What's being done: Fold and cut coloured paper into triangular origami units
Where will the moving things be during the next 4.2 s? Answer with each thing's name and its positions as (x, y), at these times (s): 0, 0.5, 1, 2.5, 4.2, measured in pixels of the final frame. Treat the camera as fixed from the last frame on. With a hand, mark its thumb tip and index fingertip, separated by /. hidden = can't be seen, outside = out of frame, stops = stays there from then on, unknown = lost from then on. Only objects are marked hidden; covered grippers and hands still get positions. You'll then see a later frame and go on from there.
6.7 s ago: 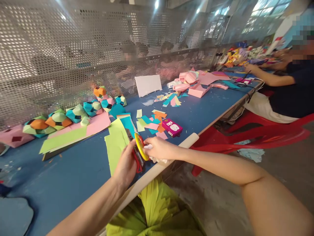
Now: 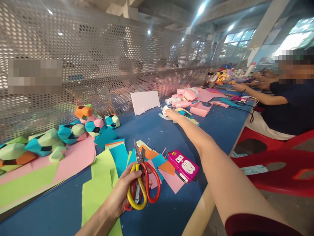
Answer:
crumpled white tissue: hidden (150, 124) (171, 115) (145, 129) (169, 117)
pale yellow paper strip: hidden (152, 130) (173, 120) (150, 143) (164, 117)
bunch of coloured paper offcuts: hidden (177, 118) (190, 117) (182, 121) (192, 118)

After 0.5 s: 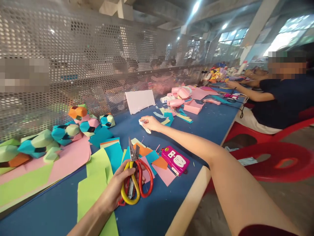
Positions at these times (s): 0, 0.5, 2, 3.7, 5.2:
crumpled white tissue: (144, 123) (165, 114) (139, 128) (164, 115) (144, 127)
pale yellow paper strip: (147, 128) (167, 118) (143, 141) (158, 115) (147, 135)
bunch of coloured paper offcuts: (171, 116) (182, 115) (171, 118) (184, 116) (186, 124)
right hand: (144, 124)/(140, 121) (161, 115)/(162, 112) (145, 131)/(141, 133) (156, 112)/(157, 108) (148, 133)/(148, 134)

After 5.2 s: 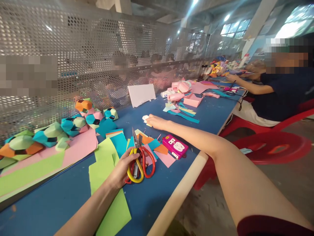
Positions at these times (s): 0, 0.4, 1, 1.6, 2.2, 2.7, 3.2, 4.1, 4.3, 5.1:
bunch of yellow and red scissors: (139, 160) (140, 160) (140, 161) (137, 157) (133, 156) (157, 127) (161, 125) (159, 128) (153, 131) (138, 137)
crumpled white tissue: (146, 119) (168, 105) (174, 103) (176, 111) stops
pale yellow paper strip: (149, 125) (163, 116) (167, 115) (165, 122) stops
pile of small coloured paper rectangles: (153, 146) (153, 146) (153, 146) (153, 146) (149, 148) (145, 151) (144, 153) (131, 161) (134, 170) (123, 172)
left hand: (141, 155)/(139, 149) (142, 153)/(140, 149) (142, 154)/(140, 149) (136, 151)/(132, 147) (129, 148)/(127, 146) (149, 150)/(148, 146) (153, 158)/(151, 155) (153, 166)/(153, 162) (141, 165)/(141, 160) (122, 213)/(125, 198)
right hand: (150, 125)/(150, 127) (163, 115)/(163, 112) (173, 111)/(172, 109) (148, 138)/(143, 138) (131, 164)/(131, 146) (155, 132)/(153, 123) (160, 129)/(158, 121) (155, 130)/(157, 121) (150, 135)/(151, 126) (140, 142)/(139, 134)

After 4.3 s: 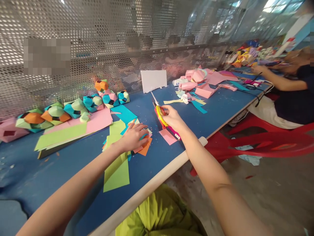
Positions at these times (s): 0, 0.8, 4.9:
bunch of yellow and red scissors: (160, 113) (146, 118) (154, 122)
pile of small coloured paper rectangles: (141, 141) (137, 135) (137, 135)
left hand: (147, 139)/(147, 136) (131, 165)/(134, 157) unknown
right hand: (157, 116)/(159, 109) (147, 122)/(147, 116) unknown

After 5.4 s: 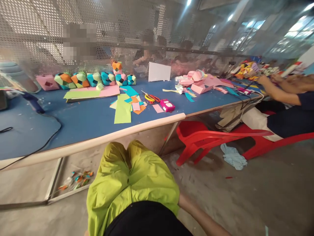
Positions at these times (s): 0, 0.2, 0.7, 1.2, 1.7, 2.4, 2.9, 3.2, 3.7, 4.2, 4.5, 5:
crumpled white tissue: hidden (186, 195) (143, 120) (128, 104) (128, 94) (129, 102) (154, 88) (155, 98) (142, 84) (158, 93) (158, 95) (144, 88)

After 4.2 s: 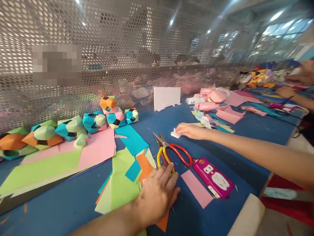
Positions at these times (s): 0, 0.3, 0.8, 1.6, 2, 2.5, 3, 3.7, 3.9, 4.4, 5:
bunch of yellow and red scissors: (169, 153) (169, 153) (169, 153) (169, 153) (169, 153) (169, 153) (169, 153) (159, 158) (160, 159) (165, 154) (175, 160)
crumpled white tissue: (176, 134) (180, 142) (157, 135) (205, 135) (215, 136) (198, 121) (201, 125) (205, 130) stops
pale yellow paper strip: (197, 125) (197, 125) (197, 125) (197, 125) (197, 125) (201, 117) (195, 130) stops
light green paper sheet: (126, 190) (126, 190) (126, 190) (126, 190) (126, 190) (126, 190) (126, 190) (143, 195) (141, 203) (141, 187) (143, 183)
pile of small coloured paper rectangles: (144, 168) (144, 168) (144, 168) (144, 168) (144, 168) (144, 168) (144, 168) (152, 180) (150, 185) (155, 182) (155, 182)
left hand: (177, 187)/(177, 174) (174, 186)/(180, 178) (166, 192)/(176, 182) (163, 188)/(172, 179) (164, 214)/(174, 203) outside outside outside/(155, 228) outside/(147, 226) outside/(154, 211) (162, 232)/(158, 198)
right hand: (178, 133)/(177, 138) (182, 141)/(181, 145) (163, 137)/(160, 142) (202, 138)/(196, 140) (211, 138)/(202, 138) (200, 125)/(196, 124) unknown

